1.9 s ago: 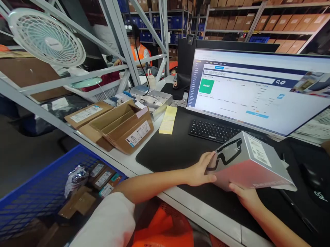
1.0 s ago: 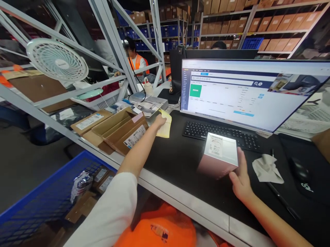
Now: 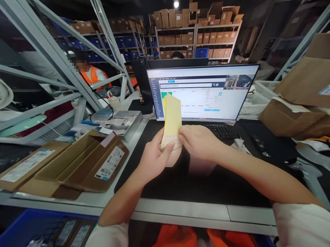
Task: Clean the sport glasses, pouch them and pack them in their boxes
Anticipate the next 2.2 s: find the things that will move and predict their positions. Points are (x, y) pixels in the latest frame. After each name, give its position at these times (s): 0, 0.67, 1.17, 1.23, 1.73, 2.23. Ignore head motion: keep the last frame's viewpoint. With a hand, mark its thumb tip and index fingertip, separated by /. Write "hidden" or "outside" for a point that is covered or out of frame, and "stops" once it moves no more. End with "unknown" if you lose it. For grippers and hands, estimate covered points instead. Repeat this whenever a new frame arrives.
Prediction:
silver sport glasses box: (202, 165) (202, 165) (202, 165) (202, 165) (202, 165) (201, 154)
yellow sticker sheets: (172, 128) (172, 130) (168, 126) (167, 126) (151, 116) (143, 135)
left hand: (173, 143)/(170, 128) (174, 140)/(169, 125) (174, 142)/(170, 125) (174, 142)/(170, 125) (153, 125)/(147, 113) (144, 129)/(144, 126)
right hand: (179, 135)/(183, 139) (181, 135)/(185, 138) (180, 132)/(182, 137) (179, 132)/(182, 137) (201, 129)/(202, 133) (213, 159)/(206, 143)

